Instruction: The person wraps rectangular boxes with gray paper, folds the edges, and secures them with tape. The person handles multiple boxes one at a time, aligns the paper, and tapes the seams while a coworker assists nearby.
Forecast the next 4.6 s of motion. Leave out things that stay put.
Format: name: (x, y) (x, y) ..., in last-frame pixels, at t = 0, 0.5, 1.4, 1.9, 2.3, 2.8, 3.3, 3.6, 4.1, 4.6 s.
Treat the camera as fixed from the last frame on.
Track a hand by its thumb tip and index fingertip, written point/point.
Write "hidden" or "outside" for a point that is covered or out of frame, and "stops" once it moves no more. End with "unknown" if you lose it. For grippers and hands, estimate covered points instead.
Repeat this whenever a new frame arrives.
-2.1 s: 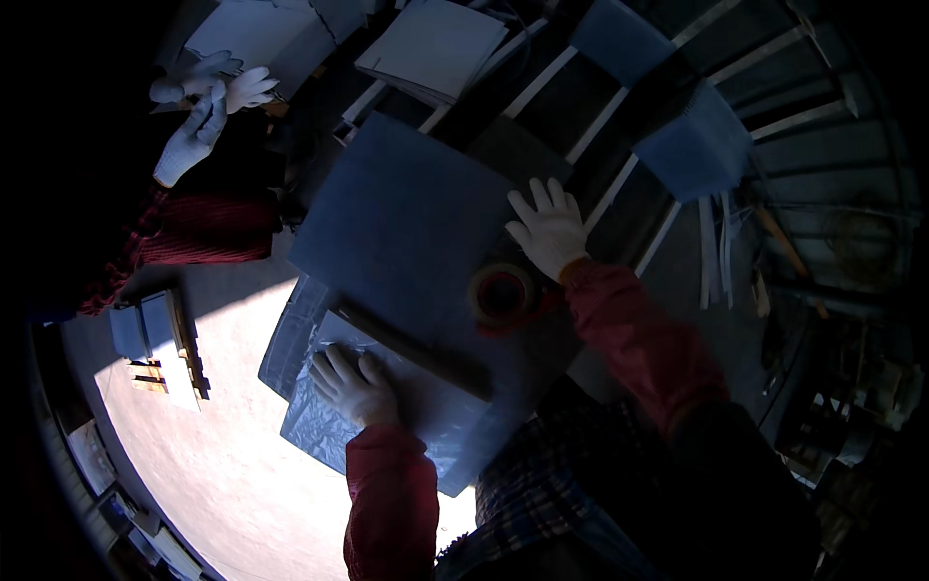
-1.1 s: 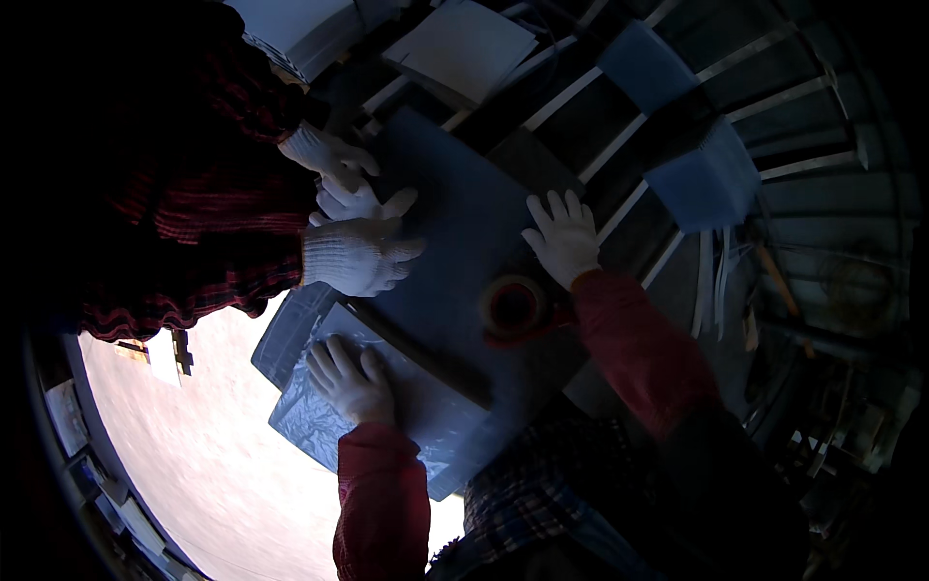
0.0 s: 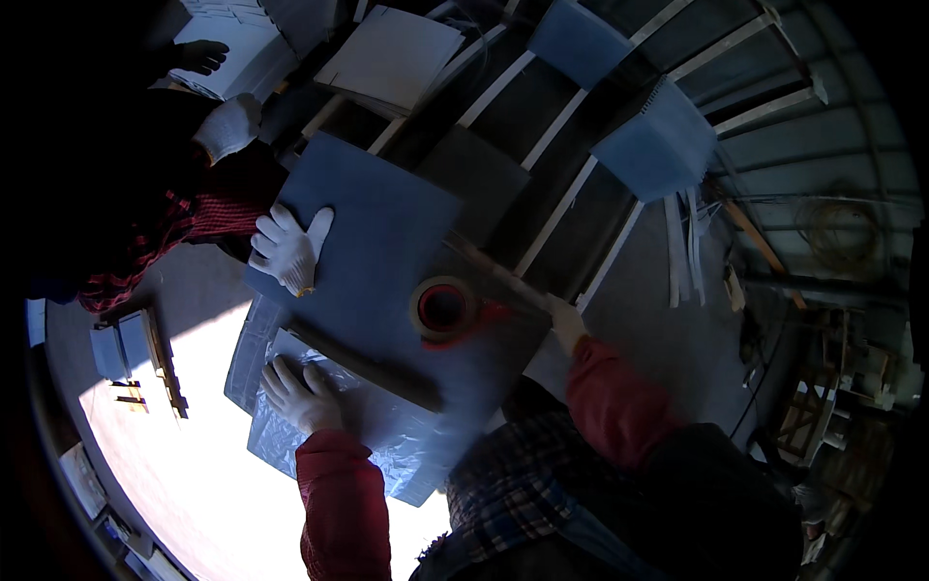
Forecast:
gray folded cardboard sheet: (637, 158) (637, 158) (637, 158) (637, 158) (637, 158) (637, 158) (637, 158) (636, 156) (625, 169) (635, 216)
right hand: (548, 306)/(542, 296) (530, 364)/(531, 366) (548, 375)/(550, 379) (573, 345)/(569, 345) (593, 305)/(591, 301) (656, 186)/(664, 178) (657, 157)/(668, 146) (658, 154)/(669, 147) (642, 173)/(647, 169) (658, 221)/(668, 218)

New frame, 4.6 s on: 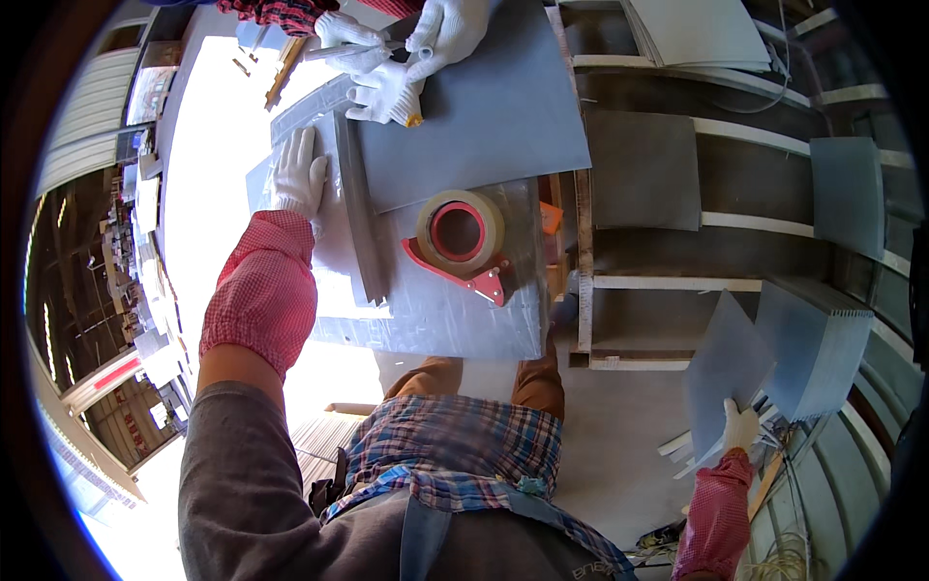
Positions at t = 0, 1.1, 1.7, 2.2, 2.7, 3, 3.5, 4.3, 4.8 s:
gray folded cardboard sheet: (724, 370) (392, 480) (334, 389) (241, 337) (213, 278) (254, 258) (220, 237) (282, 237) (273, 236)
left hand: (318, 156)/(307, 126) (338, 149)/(325, 123) (335, 151)/(327, 126) (344, 172)/(334, 131) (338, 153)/(331, 123) (339, 152)/(330, 122) (346, 162)/(339, 125) (314, 159)/(303, 125) (232, 326)/(243, 235)
right hand: (730, 401)/(738, 409) (358, 547)/(387, 553) (294, 438)/(327, 457) (180, 376)/(221, 402) (136, 293)/(174, 292) (178, 259)/(219, 260) (134, 230)/(175, 211) (194, 213)/(243, 207) (169, 200)/(228, 183)

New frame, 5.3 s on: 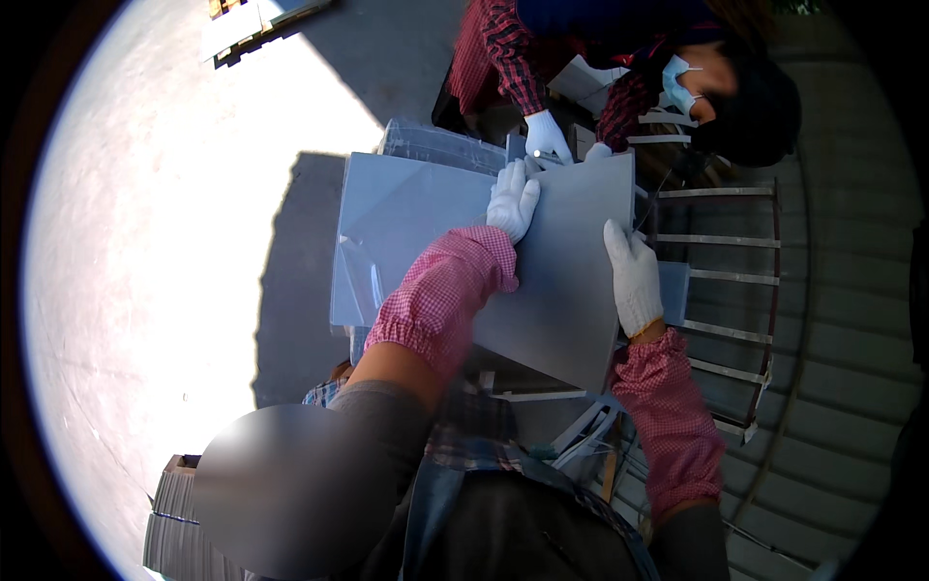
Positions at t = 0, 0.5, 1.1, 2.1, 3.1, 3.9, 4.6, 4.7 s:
gray folded cardboard sheet: (563, 269) (555, 271) (554, 263) (497, 235) (425, 241) (422, 239) (428, 240) (432, 243)
left hand: (536, 187)/(522, 166) (448, 232)/(437, 198) (425, 243)/(423, 203) (514, 305)/(488, 239) (361, 245)/(335, 251) (346, 253)/(336, 254) (357, 251)/(335, 240) (373, 253)/(349, 226)
right hand: (615, 220)/(601, 240) (610, 220)/(597, 237) (595, 215)/(588, 230) (485, 201)/(523, 162) (481, 289)/(506, 272) (481, 297)/(503, 282) (497, 359)/(511, 348) (493, 358)/(507, 347)

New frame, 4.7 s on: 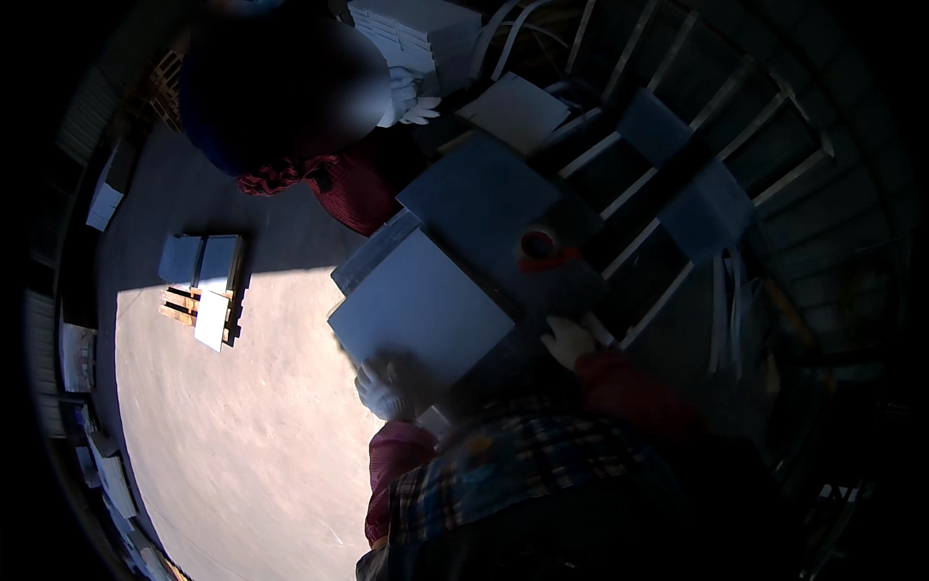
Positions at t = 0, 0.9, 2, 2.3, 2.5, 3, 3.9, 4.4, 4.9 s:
left hand: (392, 361)/(368, 360) (425, 341)/(398, 328) (409, 342)/(386, 330) (411, 344)/(388, 331) (410, 349)/(386, 335) (415, 348)/(390, 333) stops
right hand: (543, 337)/(550, 317) (523, 327)/(516, 310) (524, 333)/(518, 315) stops

